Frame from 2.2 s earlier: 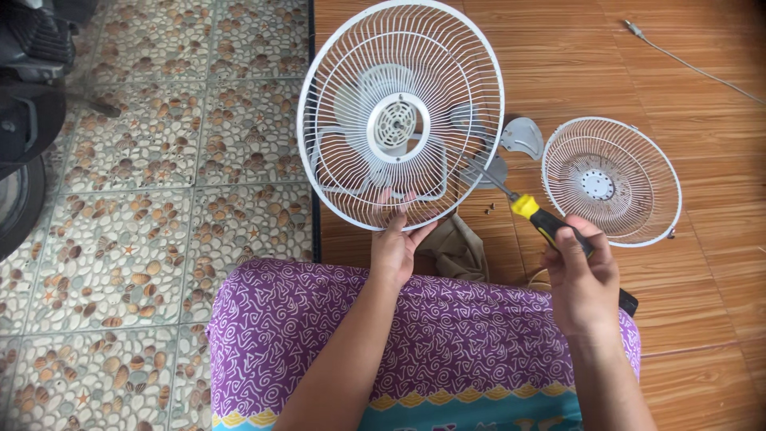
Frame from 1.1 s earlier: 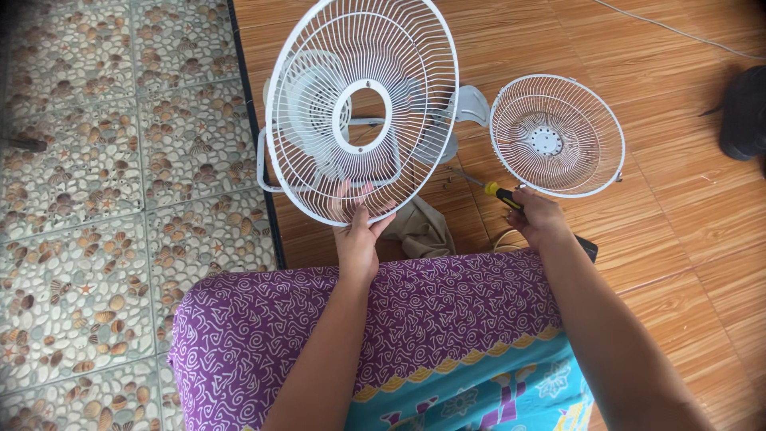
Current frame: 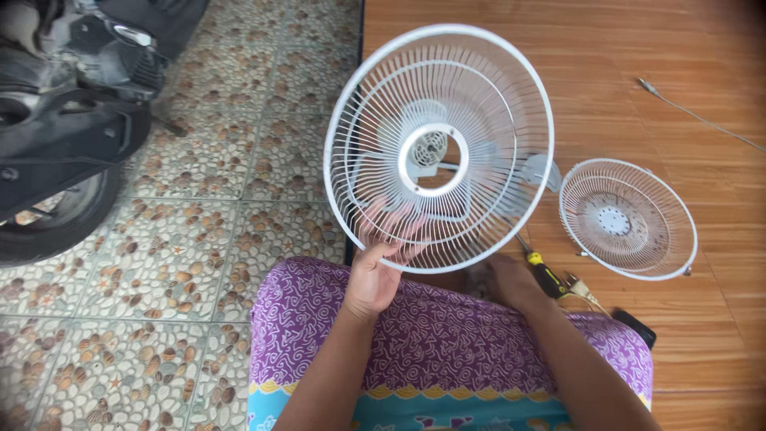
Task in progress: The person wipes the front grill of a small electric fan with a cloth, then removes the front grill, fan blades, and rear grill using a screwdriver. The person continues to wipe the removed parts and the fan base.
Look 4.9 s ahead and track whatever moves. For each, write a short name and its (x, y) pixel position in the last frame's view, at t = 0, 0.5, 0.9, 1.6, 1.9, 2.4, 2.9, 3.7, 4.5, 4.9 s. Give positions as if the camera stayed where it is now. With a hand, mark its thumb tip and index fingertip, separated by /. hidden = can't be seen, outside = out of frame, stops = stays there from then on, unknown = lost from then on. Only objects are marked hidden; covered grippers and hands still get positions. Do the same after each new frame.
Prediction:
white wire fan grill with open center ring: (438, 151) (459, 159) (475, 180) (449, 192) (441, 193) (434, 197) (449, 209) (440, 202) (456, 191) (459, 188)
beige cloth: (481, 280) (646, 206) (416, 181) (421, 211) (472, 201) (442, 255) (438, 229) (481, 231) (536, 185) (468, 272)
left hand: (395, 246)/(383, 197) (392, 226)/(393, 182) (380, 212)/(395, 191) (360, 217)/(365, 182) (348, 216)/(356, 185) (342, 221)/(351, 190) (354, 231)/(372, 200) (354, 227)/(359, 191) (364, 224)/(377, 188) (379, 219)/(382, 181)
right hand: (484, 282)/(485, 262) (688, 213)/(696, 202) (402, 222)/(403, 191) (390, 245)/(369, 220) (485, 199)/(477, 185) (424, 286)/(407, 282) (421, 255)/(399, 226) (478, 240)/(486, 216) (529, 203)/(536, 167) (446, 291)/(435, 274)

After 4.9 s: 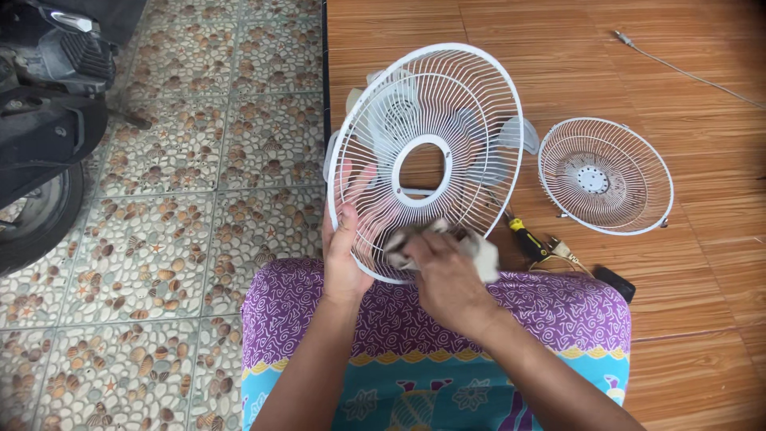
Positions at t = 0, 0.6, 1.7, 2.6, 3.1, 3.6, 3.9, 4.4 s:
white wire fan grill with open center ring: (425, 164) (421, 171) (438, 221) (443, 204) (438, 185) (433, 198) (435, 206) (429, 204)
beige cloth: (445, 248) (495, 184) (494, 127) (453, 158) (501, 134) (521, 162) (438, 173) (472, 171)
left hand: (346, 203)/(348, 164) (358, 213)/(339, 170) (379, 239)/(372, 185) (379, 190)/(387, 151) (373, 170)/(368, 146) (385, 175)/(389, 144) (412, 179)/(413, 140) (395, 195)/(392, 163)
right hand: (425, 269)/(412, 253) (500, 188)/(513, 162) (483, 147)/(472, 106) (476, 152)/(456, 111) (506, 124)/(503, 95) (523, 146)/(524, 117) (471, 167)/(453, 142) (486, 176)/(472, 146)

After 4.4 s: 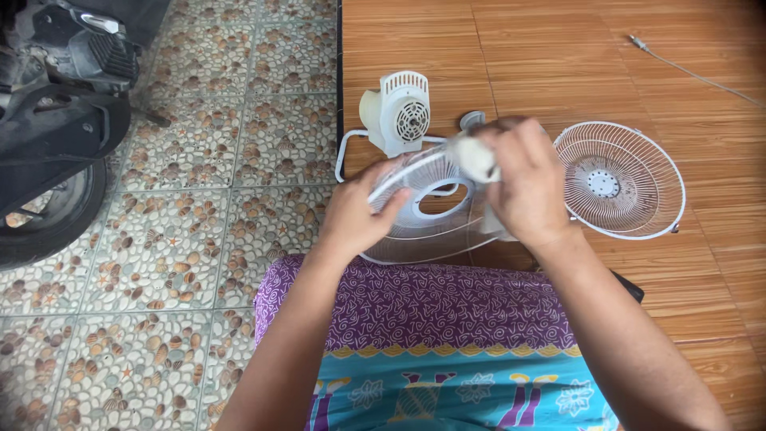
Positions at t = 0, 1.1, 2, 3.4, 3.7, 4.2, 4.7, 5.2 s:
white wire fan grill with open center ring: (437, 200) (431, 222) (407, 221) (404, 222) (413, 215) (441, 220) (399, 240) (415, 241)
beige cloth: (479, 168) (470, 202) (477, 213) (478, 221) (487, 212) (502, 257) (483, 171) (422, 300)
left hand: (403, 190)/(401, 159) (392, 202)/(398, 178) (378, 206)/(381, 178) (364, 200)/(368, 182) (367, 197)/(368, 177) (375, 206)/(395, 201) (325, 224)/(358, 191) (324, 239)/(379, 218)
right hand: (493, 173)/(478, 143) (471, 188)/(466, 167) (492, 201)/(486, 180) (491, 207)/(490, 189) (499, 199)/(497, 177) (502, 253)/(506, 237) (466, 174)/(470, 153) (434, 315)/(398, 293)

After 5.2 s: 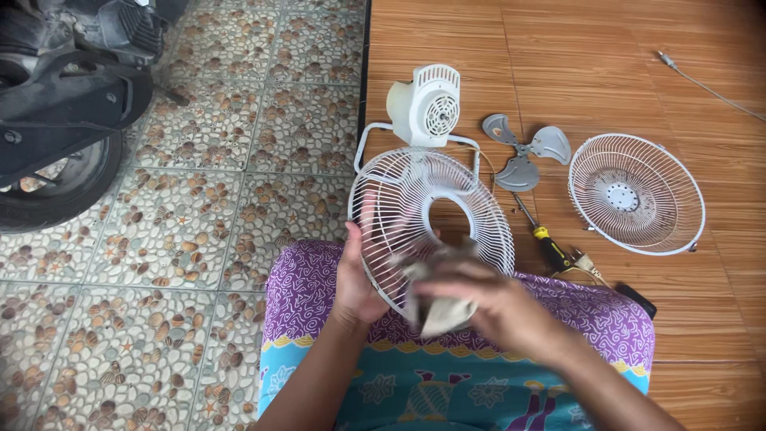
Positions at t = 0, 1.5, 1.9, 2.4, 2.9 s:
white wire fan grill with open center ring: (432, 231) (445, 223) (440, 206) (447, 242) (449, 213)
beige cloth: (438, 287) (518, 123) (436, 196) (456, 179) (503, 143)
left hand: (343, 222)/(397, 206) (406, 225)/(427, 193) (418, 238)/(424, 202) (450, 257)/(448, 207) (444, 274)/(449, 205)
right hand: (448, 304)/(415, 278) (530, 132)/(514, 110) (426, 238)/(414, 200) (448, 179)/(444, 156) (502, 136)/(492, 130)

